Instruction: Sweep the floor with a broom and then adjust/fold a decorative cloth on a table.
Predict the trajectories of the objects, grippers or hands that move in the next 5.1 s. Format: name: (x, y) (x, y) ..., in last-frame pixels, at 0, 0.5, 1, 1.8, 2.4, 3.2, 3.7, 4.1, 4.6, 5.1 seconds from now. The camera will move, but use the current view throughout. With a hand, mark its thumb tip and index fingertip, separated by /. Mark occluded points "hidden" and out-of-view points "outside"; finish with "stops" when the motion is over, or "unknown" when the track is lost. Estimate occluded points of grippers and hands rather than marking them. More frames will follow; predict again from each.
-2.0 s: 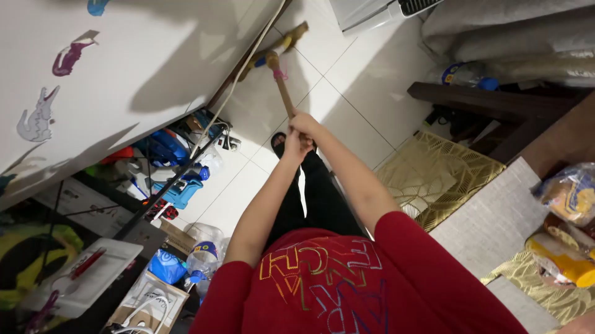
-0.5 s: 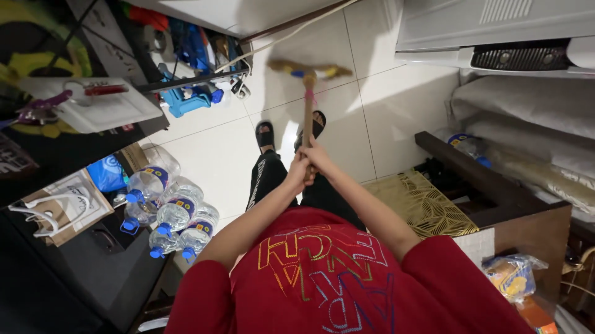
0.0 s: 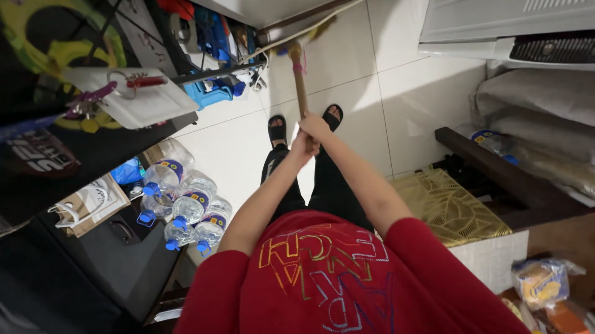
straw broom with wooden handle: (297, 69) (317, 103) (302, 99) (296, 126) (272, 117) (254, 130) (314, 138) (311, 125) (345, 129) (353, 92)
left hand: (306, 122)/(312, 129) (312, 164)/(312, 160) (292, 148)/(294, 156) (281, 171)/(282, 173) (256, 158)/(255, 163) (226, 160)/(231, 154) (271, 161)/(276, 155) (254, 154)/(264, 139) (306, 147)/(309, 141) (314, 111)/(316, 107)
right hand: (299, 122)/(303, 113) (300, 153)/(310, 143) (286, 140)/(294, 137) (275, 158)/(282, 157) (247, 146)/(251, 140) (231, 144)/(235, 138) (279, 148)/(285, 143) (265, 142)/(275, 137) (314, 133)/(314, 127) (325, 98)/(323, 91)

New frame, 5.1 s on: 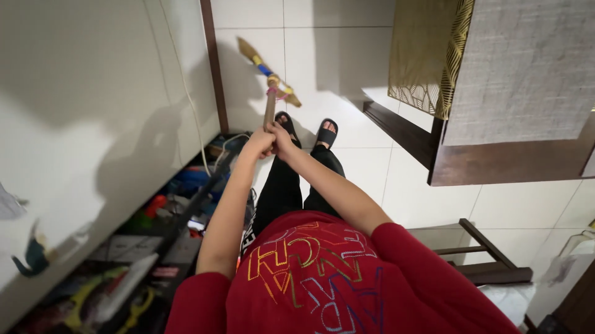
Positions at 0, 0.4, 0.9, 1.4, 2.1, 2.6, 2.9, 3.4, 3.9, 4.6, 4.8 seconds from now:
straw broom with wooden handle: (271, 94) (292, 72) (277, 54) (301, 34) (224, 6) outside outside outside outside outside outside
left hand: (273, 137)/(274, 132) (288, 115)/(289, 110) (268, 103)/(269, 103) (292, 76)/(293, 76) (224, 54)/(225, 58) (239, 38)/(238, 45) (219, 38)/(223, 38) (184, 7)/(186, 10) (237, 39)/(240, 42) (252, 35)/(252, 39) (273, 32)/(272, 34)
right hand: (268, 122)/(265, 120) (284, 102)/(281, 102) (263, 91)/(260, 88) (290, 63)/(285, 61) (213, 40)/(212, 44) (236, 24)/(233, 26) (217, 26)/(220, 22) outside/(185, 3) (242, 26)/(243, 26) (251, 17)/(248, 18) (273, 15)/(267, 16)

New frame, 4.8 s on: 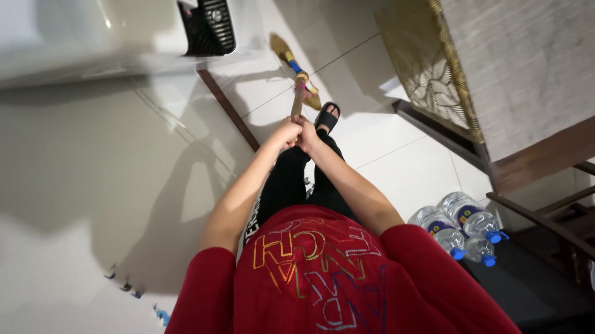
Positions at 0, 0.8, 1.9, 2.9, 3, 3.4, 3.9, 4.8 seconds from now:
straw broom with wooden handle: (300, 88) (281, 42) (303, 33) (338, 91) (342, 96) (376, 135) (371, 127) (406, 176)
left hand: (301, 132)/(301, 133) (274, 76)/(273, 79) (283, 75)/(281, 77) (305, 119)/(305, 120) (313, 124)/(315, 124) (352, 159)/(347, 158) (331, 151)/(336, 143) (368, 180)/(370, 174)
right hand: (295, 119)/(290, 120) (270, 63)/(264, 67) (285, 58)/(277, 57) (310, 103)/(305, 98) (317, 107)/(310, 103) (349, 146)/(345, 140) (330, 133)/(330, 129) (372, 169)/(372, 166)

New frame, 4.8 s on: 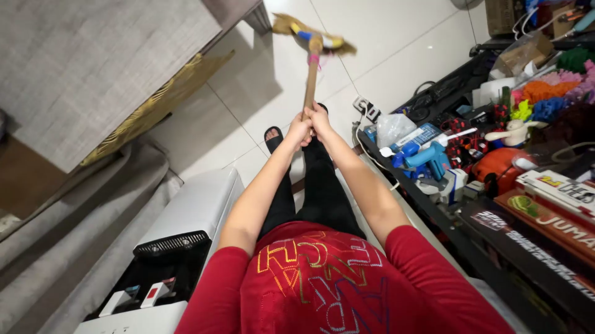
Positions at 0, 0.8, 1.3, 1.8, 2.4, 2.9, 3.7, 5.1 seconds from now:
straw broom with wooden handle: (314, 60) (325, 33) outside outside outside outside outside outside
left hand: (311, 121)/(310, 110) (333, 99)/(331, 91) (335, 56)/(329, 48) (336, 16)/(331, 14) outside outside outside outside
right hand: (306, 107)/(307, 99) (319, 93)/(323, 81) (319, 55)/(323, 42) (324, 19)/(326, 14) outside outside outside outside

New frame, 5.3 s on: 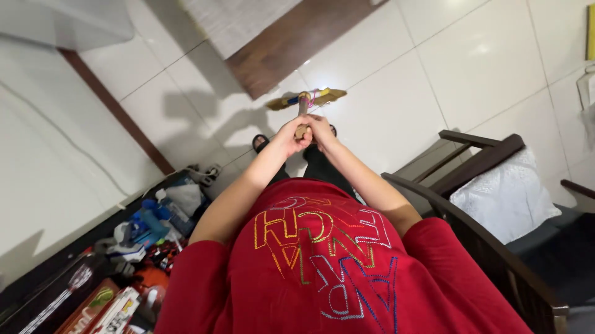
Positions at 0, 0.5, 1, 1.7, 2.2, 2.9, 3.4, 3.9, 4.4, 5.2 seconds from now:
straw broom with wooden handle: (304, 102) (293, 108) (295, 101) (287, 104) (290, 102) (284, 105) (285, 105) (285, 103) (270, 102) (270, 102)
left hand: (307, 118)/(308, 122) (284, 97)/(288, 103) (286, 88)/(291, 88) (280, 91)/(272, 94) (284, 88)/(272, 90) (284, 86)/(280, 99) (280, 89)/(269, 95) (280, 89)/(264, 92) (232, 107)/(186, 87) (22, 109)/outside
right hand: (304, 115)/(300, 117) (288, 99)/(285, 103) (291, 83)/(285, 89) (278, 101)/(273, 102) (279, 96)/(284, 89) (283, 91)/(281, 86) (284, 95)/(282, 93) (287, 93)/(287, 89) (250, 84)/(229, 42) (43, 79)/outside

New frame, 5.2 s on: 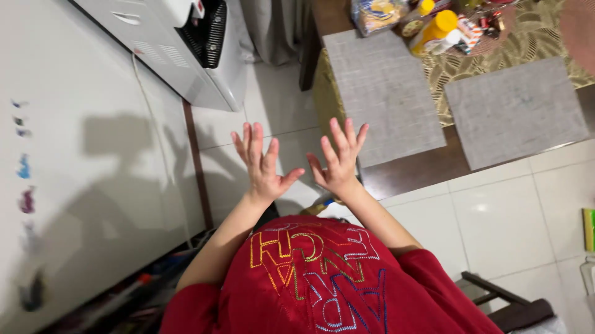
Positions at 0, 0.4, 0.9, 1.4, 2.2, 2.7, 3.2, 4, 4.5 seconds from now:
grey-beige patterned curtain: (270, 28) (270, 28) (270, 28) (270, 28) outside outside outside outside outside
left hand: (302, 170)/(272, 137) (272, 128)/(241, 88) (276, 12)/outside outside outside outside outside outside outside
right hand: (309, 153)/(323, 136) (282, 110)/(290, 85) outside outside outside outside outside outside outside

